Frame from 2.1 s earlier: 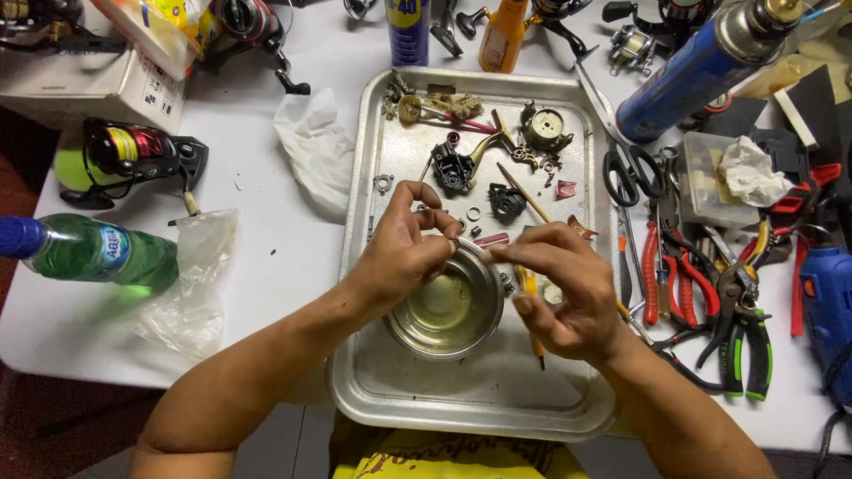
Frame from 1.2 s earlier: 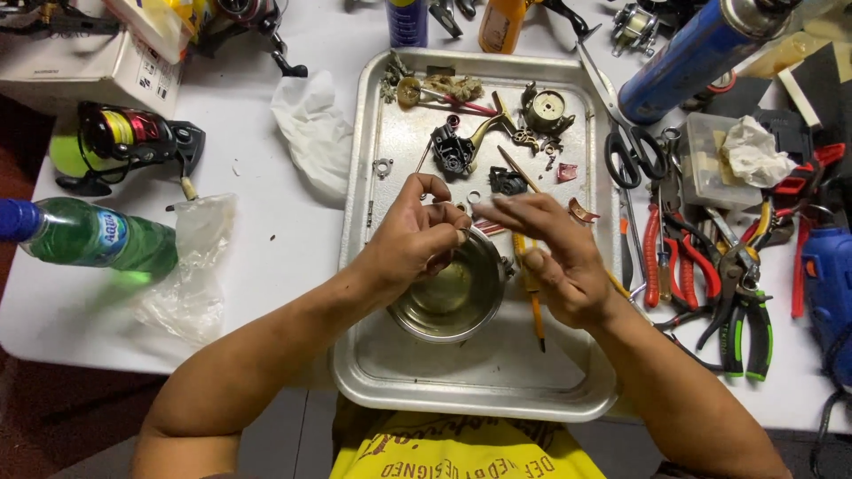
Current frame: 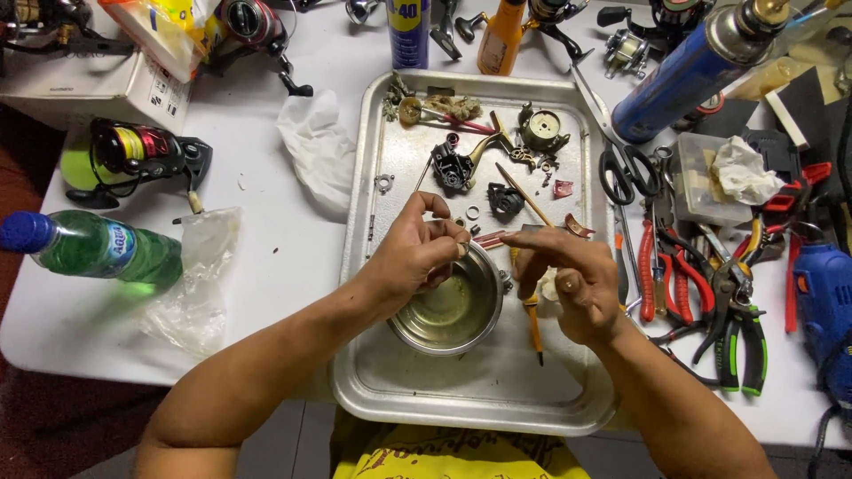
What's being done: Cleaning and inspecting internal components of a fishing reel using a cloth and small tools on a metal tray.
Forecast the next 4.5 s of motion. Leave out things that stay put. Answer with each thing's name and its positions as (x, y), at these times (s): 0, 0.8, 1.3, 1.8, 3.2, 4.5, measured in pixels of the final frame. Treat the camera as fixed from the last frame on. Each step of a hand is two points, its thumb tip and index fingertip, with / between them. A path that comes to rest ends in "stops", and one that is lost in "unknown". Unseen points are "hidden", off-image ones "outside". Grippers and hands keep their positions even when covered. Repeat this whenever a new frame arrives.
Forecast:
right hand: (567, 278)/(506, 243) (569, 272)/(507, 235) (546, 288)/(488, 241) (541, 285)/(491, 216) (558, 278)/(501, 208) (567, 280)/(502, 238)

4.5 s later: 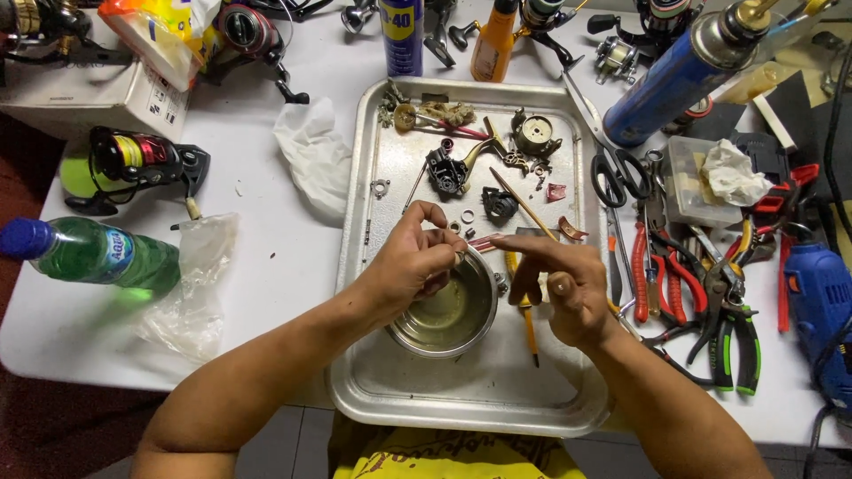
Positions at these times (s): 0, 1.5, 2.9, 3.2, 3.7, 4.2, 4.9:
right hand: (561, 280)/(497, 241) (549, 289)/(494, 217) (545, 287)/(489, 218) (537, 293)/(485, 224) (551, 282)/(494, 218) (561, 283)/(499, 230) (548, 295)/(491, 241)

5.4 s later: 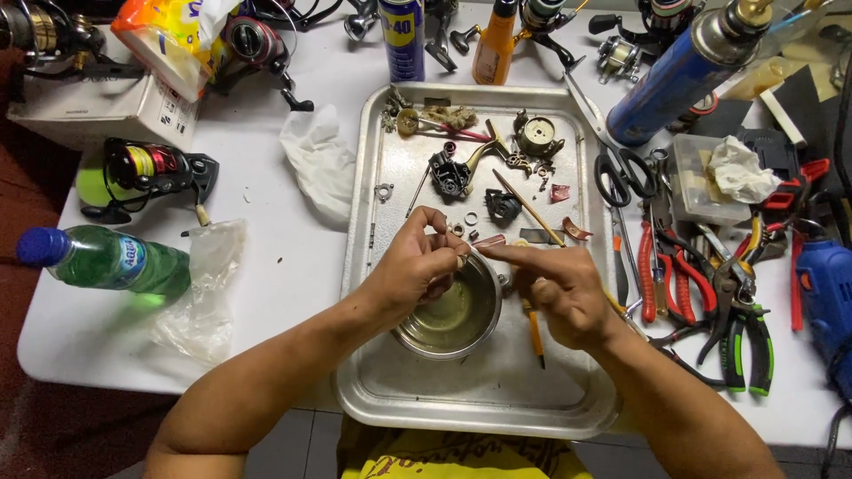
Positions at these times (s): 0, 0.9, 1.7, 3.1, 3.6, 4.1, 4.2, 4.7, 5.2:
small metal bearing: (461, 261) (458, 274) hidden (452, 284) (441, 270) stops
left hand: (457, 260)/(443, 226) (459, 276)/(441, 228) (411, 247)/(388, 215) (450, 284)/(448, 242) (429, 277)/(432, 228) (438, 281)/(438, 237) (436, 279)/(436, 236) (441, 280)/(439, 233) (438, 273)/(435, 231)
right hand: (544, 289)/(486, 253) (455, 279)/(448, 264) (440, 302)/(450, 293) (457, 286)/(461, 272) (483, 321)/(467, 267) (481, 318)/(462, 258) (497, 304)/(475, 255) (501, 299)/(476, 252) (513, 295)/(485, 263)

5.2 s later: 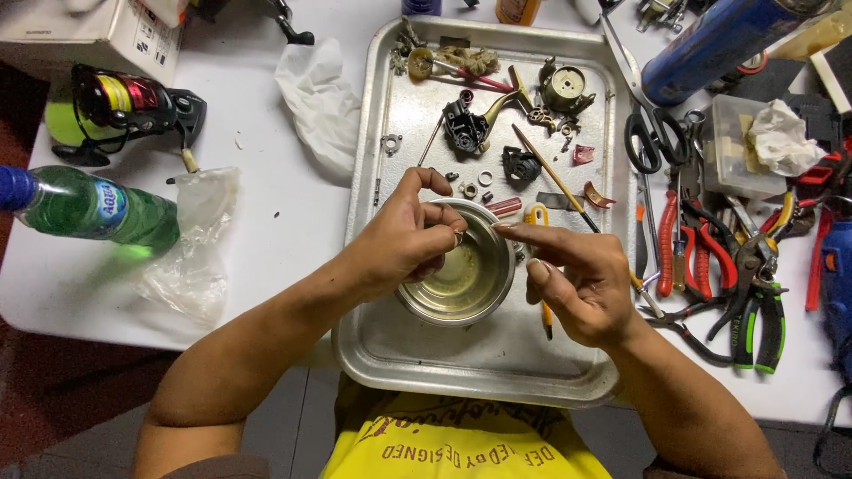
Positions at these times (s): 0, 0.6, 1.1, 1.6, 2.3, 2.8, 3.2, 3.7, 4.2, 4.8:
small metal bearing: (458, 237) (463, 247) (460, 241) (458, 238) (465, 254) (473, 246) (485, 269) hidden hidden hidden
crumpled white tissue: (784, 141) (784, 141) (784, 141) (784, 141) (775, 141) (774, 107) (488, 234) (503, 254) (515, 246) (489, 242)
left hand: (449, 237)/(447, 190) (453, 250)/(455, 199) (457, 243)/(451, 197) (448, 243)/(445, 192) (459, 258)/(463, 224) (467, 250)/(459, 212) (474, 275)/(455, 222) (484, 259)/(471, 227) (487, 267)/(477, 203) (478, 239)/(483, 218)
right hand: (535, 266)/(504, 228) (500, 247)/(483, 215) (494, 278)/(476, 222) (532, 254)/(504, 218) (735, 136)/(764, 116) (811, 127)/(827, 116) (499, 270)/(497, 270) (501, 268)/(512, 270) (527, 237)/(526, 229) (505, 258)/(490, 234)

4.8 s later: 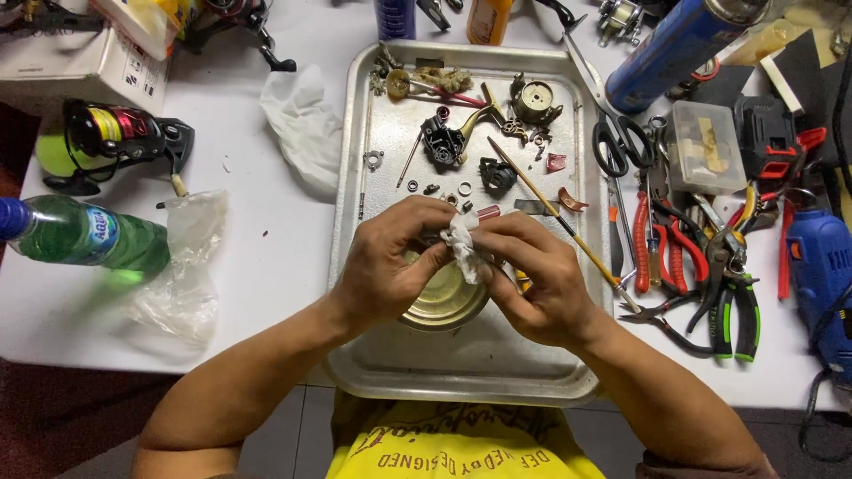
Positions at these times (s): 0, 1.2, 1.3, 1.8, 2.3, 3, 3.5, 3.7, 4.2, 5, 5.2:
crumpled white tissue: (463, 245) (478, 252) (479, 248) (488, 233) (491, 245) (479, 250) (478, 252) (481, 249) (482, 255) stops
left hand: (456, 244)/(459, 224) (465, 257)/(467, 250) (461, 252)/(471, 237) (444, 300)/(449, 180) (471, 266)/(477, 228) (467, 250)/(461, 228) (464, 248)/(462, 219) (465, 255)/(465, 218) (469, 262)/(468, 226) (467, 255)/(475, 244) (472, 263)/(472, 234)
right hand: (481, 260)/(466, 238) (481, 266)/(470, 230) (479, 261)/(473, 235) (501, 241)/(483, 217) (487, 251)/(480, 240) (480, 255)/(477, 237) (477, 254)/(473, 242) (490, 233)/(479, 229) (480, 243)/(469, 239) (482, 251)/(469, 253) (488, 246)/(476, 250)

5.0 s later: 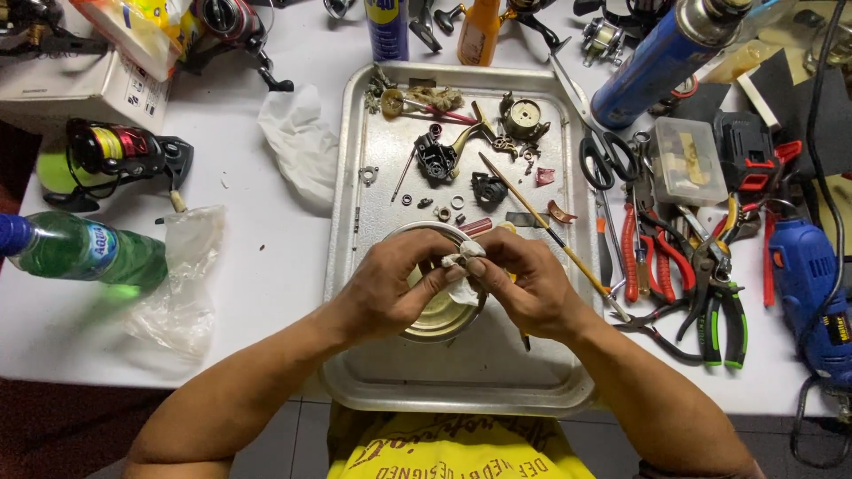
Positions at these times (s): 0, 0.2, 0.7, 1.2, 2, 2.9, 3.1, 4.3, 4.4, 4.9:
right hand: (474, 262)/(462, 264) (479, 257)/(468, 261) (478, 260)/(464, 255) (476, 272)/(471, 263) (481, 258)/(472, 230) (480, 263)/(475, 256) (480, 265)/(477, 253) (465, 270)/(468, 265) (469, 266)/(472, 258) (477, 267)/(474, 258)

